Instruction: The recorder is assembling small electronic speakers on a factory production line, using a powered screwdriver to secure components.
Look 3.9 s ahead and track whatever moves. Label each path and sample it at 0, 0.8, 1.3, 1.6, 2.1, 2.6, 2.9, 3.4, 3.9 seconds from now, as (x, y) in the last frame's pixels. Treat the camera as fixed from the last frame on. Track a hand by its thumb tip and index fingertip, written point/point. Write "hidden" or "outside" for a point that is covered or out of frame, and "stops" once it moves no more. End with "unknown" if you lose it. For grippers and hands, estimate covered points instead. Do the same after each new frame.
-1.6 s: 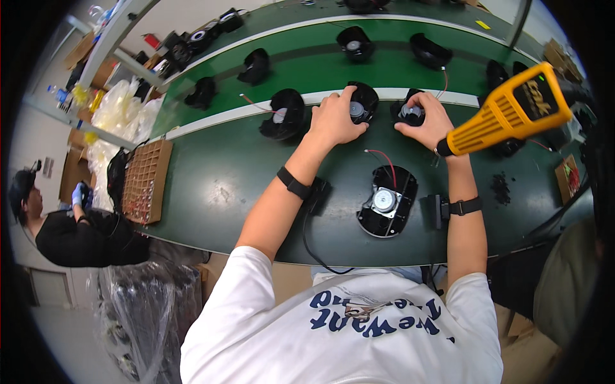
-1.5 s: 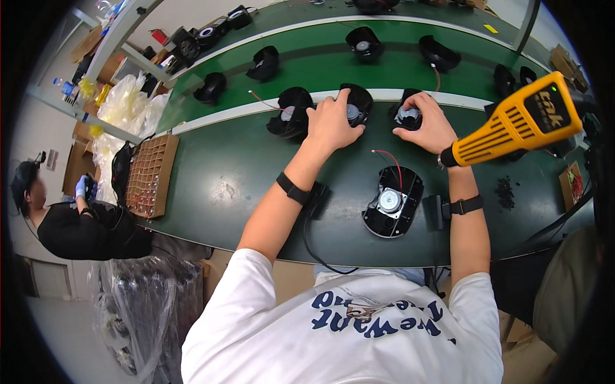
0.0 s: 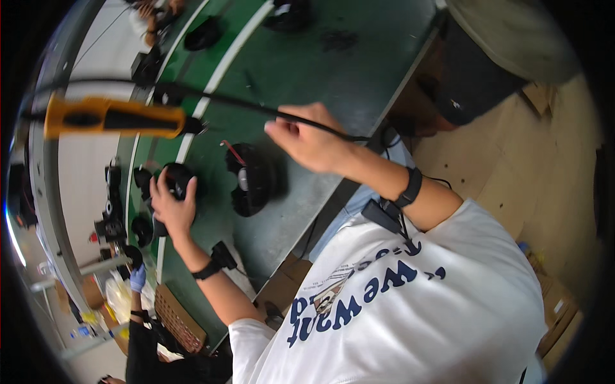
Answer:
left hand: (191, 179)/(163, 168) (252, 240)/(252, 253) (255, 239)/(256, 253) (255, 240)/(256, 253) stops
right hand: (269, 126)/(289, 132) (268, 133)/(275, 133) (288, 85)/(299, 95) (285, 88)/(296, 95) (296, 85)/(308, 90) (299, 89)/(312, 97) (299, 89)/(312, 98) (294, 83)/(307, 90) (297, 84)/(310, 91)

